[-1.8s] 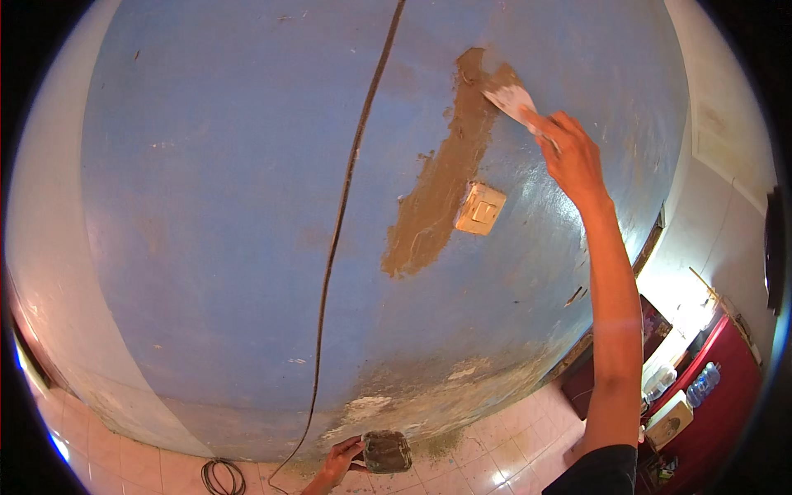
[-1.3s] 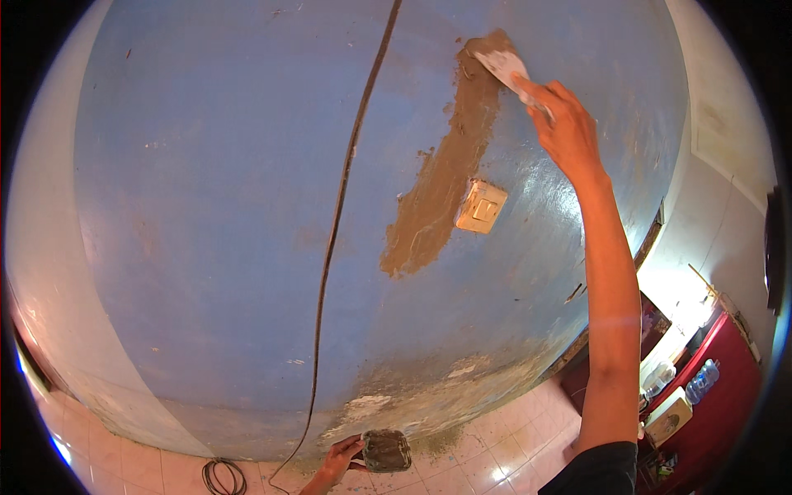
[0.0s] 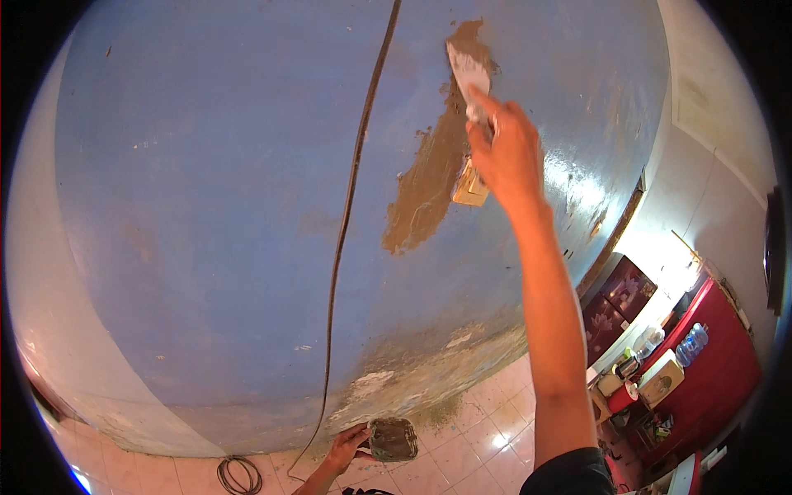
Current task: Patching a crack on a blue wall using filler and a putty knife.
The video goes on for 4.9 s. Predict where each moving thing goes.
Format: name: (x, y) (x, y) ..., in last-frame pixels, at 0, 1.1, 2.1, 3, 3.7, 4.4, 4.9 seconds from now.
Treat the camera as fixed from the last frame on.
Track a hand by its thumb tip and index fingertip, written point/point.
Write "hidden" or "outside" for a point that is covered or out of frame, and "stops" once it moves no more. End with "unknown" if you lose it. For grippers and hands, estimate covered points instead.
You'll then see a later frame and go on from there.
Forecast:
putty knife: (474, 87) (475, 148) (490, 44) (407, 275) (408, 278) (434, 240) (430, 231)
small square tub of filler: (392, 439) (381, 450) (383, 449) (376, 455) (380, 451) stops
left hand: (368, 428)/(367, 425) (356, 438)/(357, 434) (357, 437)/(358, 431) (352, 442)/(353, 438) (358, 440)/(362, 435) stops
right hand: (478, 126)/(476, 92) (472, 192)/(474, 159) (501, 78)/(499, 62) (407, 310)/(409, 279) (414, 310)/(416, 282) (428, 273)/(433, 251) (417, 269)/(425, 247)

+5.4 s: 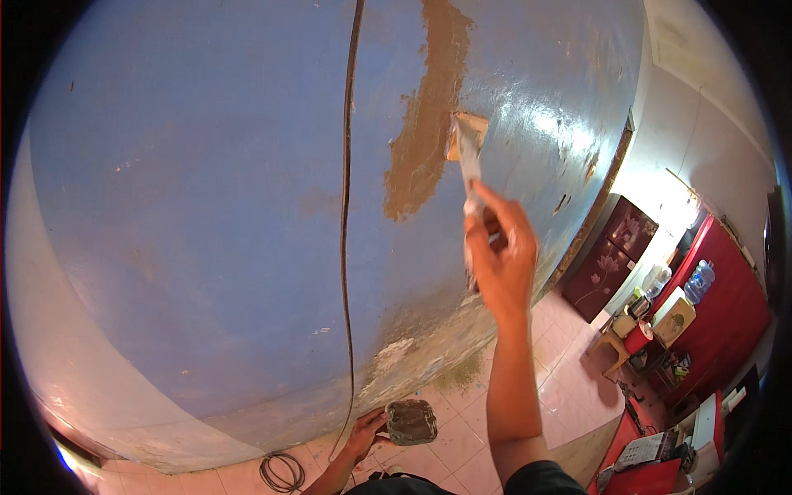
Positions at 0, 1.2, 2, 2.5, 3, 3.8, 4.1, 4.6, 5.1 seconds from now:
putty knife: (470, 173) (443, 145) (422, 200) (480, 94) (455, 70) (464, 64) (497, 81) (491, 88) (471, 85)
small square tub of filler: (411, 422) (407, 415) (413, 415) (407, 407) (418, 392) (428, 389) stops
left hand: (382, 413)/(381, 409) (385, 407)/(379, 404) (388, 406)/(385, 403) (383, 400)/(376, 399) (394, 387)/(389, 387) (404, 384)/(399, 383) stops
right hand: (464, 222)/(467, 187) (446, 194)/(449, 154) (424, 241)/(425, 208) (506, 119)/(494, 84) (495, 83)/(464, 69) (508, 81)/(473, 67) (534, 98)/(502, 82) (531, 105)/(499, 90) (514, 97)/(483, 85)

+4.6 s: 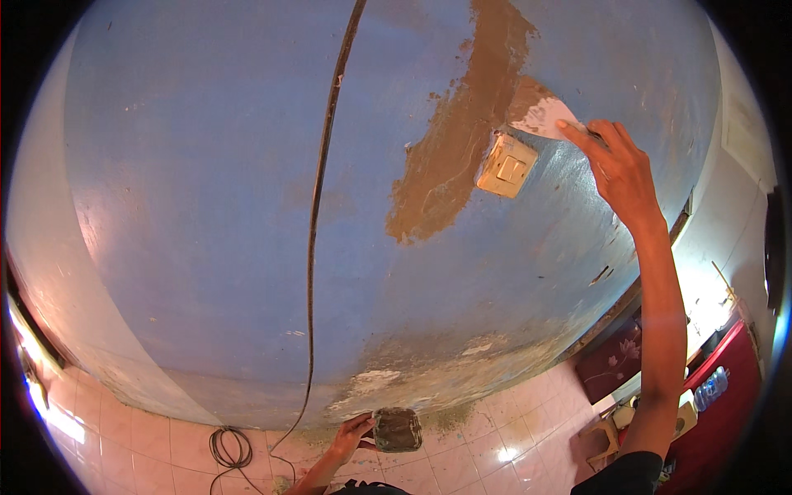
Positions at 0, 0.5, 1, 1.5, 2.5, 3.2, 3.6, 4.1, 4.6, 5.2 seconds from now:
putty knife: (554, 119) (532, 111) (522, 104) (517, 95) (535, 102) (559, 100) (531, 98) (521, 97) (555, 120) (562, 117)
right hand: (596, 149)/(562, 122) (579, 137)/(545, 111) (571, 128)/(533, 105) (569, 119)/(531, 96) (579, 129)/(544, 103) (593, 129)/(568, 102) (579, 128)/(543, 101) (568, 137)/(532, 104) (588, 160)/(562, 125) (595, 154)/(567, 123)

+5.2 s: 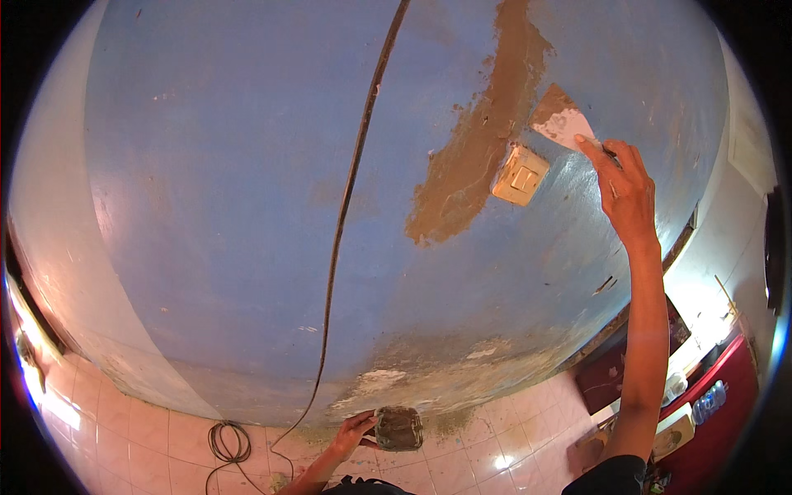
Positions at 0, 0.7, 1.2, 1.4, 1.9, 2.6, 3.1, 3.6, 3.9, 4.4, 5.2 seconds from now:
putty knife: (573, 130) (540, 124) (607, 154) (536, 292) (420, 412) (398, 427) (410, 421) (499, 230) (461, 162) (462, 196) (472, 206)
small square tub of filler: (398, 428) (392, 426) (395, 425) (392, 414) (389, 406) (380, 422) (378, 420) (385, 417) (367, 423) (351, 425) (349, 434)
left hand: (374, 417)/(373, 413) (369, 415)/(370, 409) (372, 415)/(373, 410) (366, 404)/(368, 400) (362, 397)/(366, 385) (358, 412)/(357, 400) (354, 410)/(355, 400) (358, 406)/(364, 401) (342, 409)/(348, 405) (325, 411)/(331, 406) (325, 417)/(329, 412)
right hand: (603, 166)/(577, 136) (589, 148)/(554, 124) (630, 197)/(614, 169) (568, 332)/(553, 303) (438, 426)/(431, 413) (414, 442)/(409, 433) (430, 434)/(421, 426) (501, 284)/(518, 253) (442, 207)/(467, 180) (439, 240)/(463, 214) (450, 255)/(473, 221)

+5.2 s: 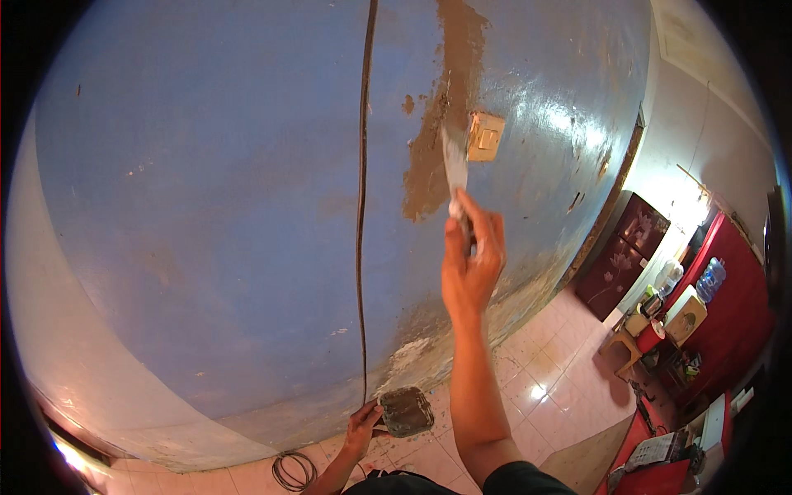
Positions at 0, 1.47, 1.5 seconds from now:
putty knife: (457, 177) (462, 107) (458, 115)
right hand: (450, 223)/(461, 189) (469, 152)/(468, 122) (464, 159)/(463, 127)

